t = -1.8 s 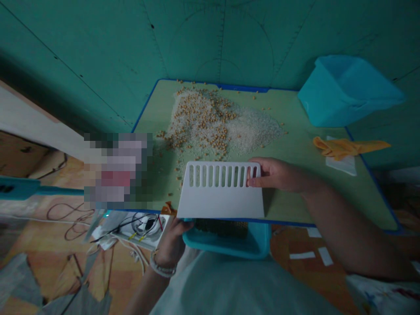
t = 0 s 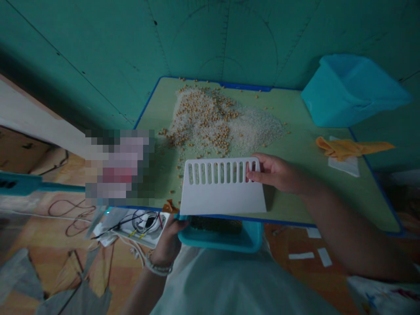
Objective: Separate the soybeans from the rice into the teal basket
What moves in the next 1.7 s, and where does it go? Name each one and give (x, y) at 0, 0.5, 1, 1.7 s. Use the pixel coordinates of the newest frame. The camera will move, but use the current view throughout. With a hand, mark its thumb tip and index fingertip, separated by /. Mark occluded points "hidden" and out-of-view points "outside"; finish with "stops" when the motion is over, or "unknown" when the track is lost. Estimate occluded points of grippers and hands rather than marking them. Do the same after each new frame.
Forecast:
white slotted plastic scraper: (222, 186) (224, 173) (221, 190) (218, 179)
right hand: (244, 180)/(247, 175) (245, 169)/(249, 167) (245, 187)/(250, 182) (244, 184)/(252, 181)

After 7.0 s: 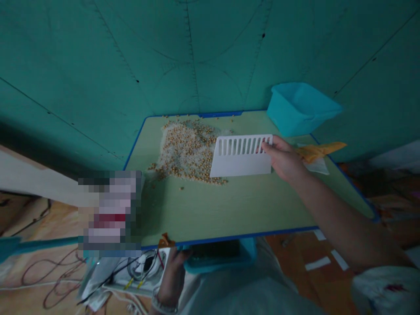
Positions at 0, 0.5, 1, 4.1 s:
white slotted plastic scraper: (242, 156) (242, 163) (237, 173) (241, 173)
right hand: (260, 144)/(262, 144) (257, 149)/(260, 150) (252, 157)/(253, 158) (255, 157)/(260, 155)

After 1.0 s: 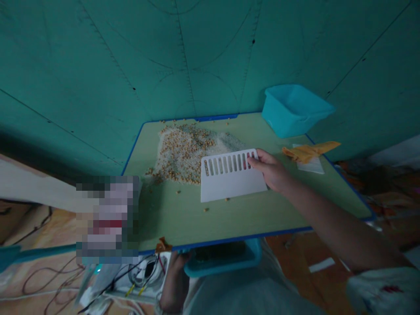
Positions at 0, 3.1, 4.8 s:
white slotted plastic scraper: (232, 176) (237, 176) (239, 219)
right hand: (246, 159)/(248, 160) (249, 159)/(254, 157) (253, 204)/(256, 199)

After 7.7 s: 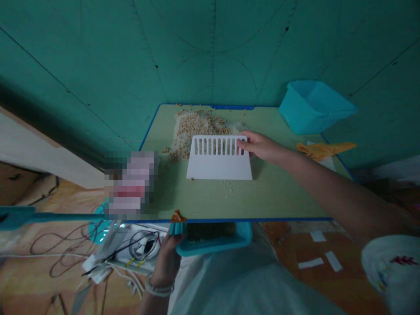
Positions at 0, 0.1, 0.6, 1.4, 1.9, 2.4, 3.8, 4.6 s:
white slotted plastic scraper: (220, 158) (220, 166) (224, 174) (195, 159) (190, 164) (194, 185) (226, 145) (245, 142)
teal basket with dark contents: (212, 237) (210, 237) (210, 236) (191, 240) (172, 248) (177, 246) (195, 244) (241, 238)
soybeans mixed with rice: (203, 127) (203, 127) (203, 127) (203, 127) (203, 127) (203, 127) (203, 127) (203, 138)
left hand: (184, 231)/(185, 221) (182, 230)/(183, 220) (182, 231)/(183, 224) (164, 240)/(163, 234) (142, 260)/(138, 245) (144, 252)/(144, 231) (165, 242)/(165, 232) (210, 229)/(210, 216)
right hand: (232, 144)/(237, 146) (231, 150)/(237, 153) (238, 159)/(244, 161) (206, 147)/(213, 146) (203, 151)/(209, 151) (204, 171)/(212, 171) (239, 149)/(250, 142) (262, 133)/(261, 133)

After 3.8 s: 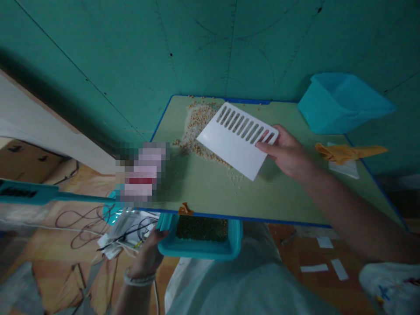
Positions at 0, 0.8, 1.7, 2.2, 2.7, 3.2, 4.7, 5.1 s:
white slotted plastic scraper: (238, 140) (258, 138) (245, 156) (241, 162) (237, 171) (236, 182) (248, 157) (244, 165)
teal basket with dark contents: (200, 236) (246, 235) (237, 231) (235, 230) (233, 230) (232, 230) (237, 232) (237, 232)
soybeans mixed with rice: (202, 129) (218, 131) (222, 126) (223, 127) (224, 127) (225, 130) (220, 128) (224, 128)
left hand: (171, 231)/(172, 222) (215, 223)/(215, 210) (208, 218)/(205, 209) (206, 216)/(204, 206) (204, 216)/(203, 206) (202, 217)/(203, 209) (208, 220)/(207, 210) (208, 220)/(207, 208)
right hand: (252, 144)/(264, 138) (279, 129)/(276, 129) (265, 143)/(266, 141) (260, 149)/(261, 145) (253, 159)/(256, 155) (253, 174)/(255, 167) (263, 148)/(268, 144) (259, 155)/(263, 151)

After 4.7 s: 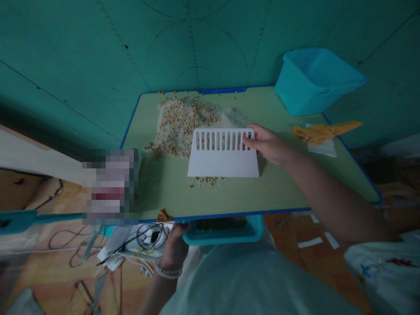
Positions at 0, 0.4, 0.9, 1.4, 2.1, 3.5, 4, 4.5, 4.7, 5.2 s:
white slotted plastic scraper: (224, 153) (220, 162) (220, 172) (221, 177) (221, 184) (223, 144) (241, 115) (238, 124) (234, 129) (231, 131)
right hand: (237, 142)/(242, 137) (233, 150)/(238, 145) (232, 158)/(236, 152) (233, 162)/(237, 156) (236, 173)/(238, 165) (240, 138)/(244, 131) (259, 118)/(265, 110) (255, 121)/(257, 113) (252, 124)/(255, 115) (249, 128)/(252, 118)

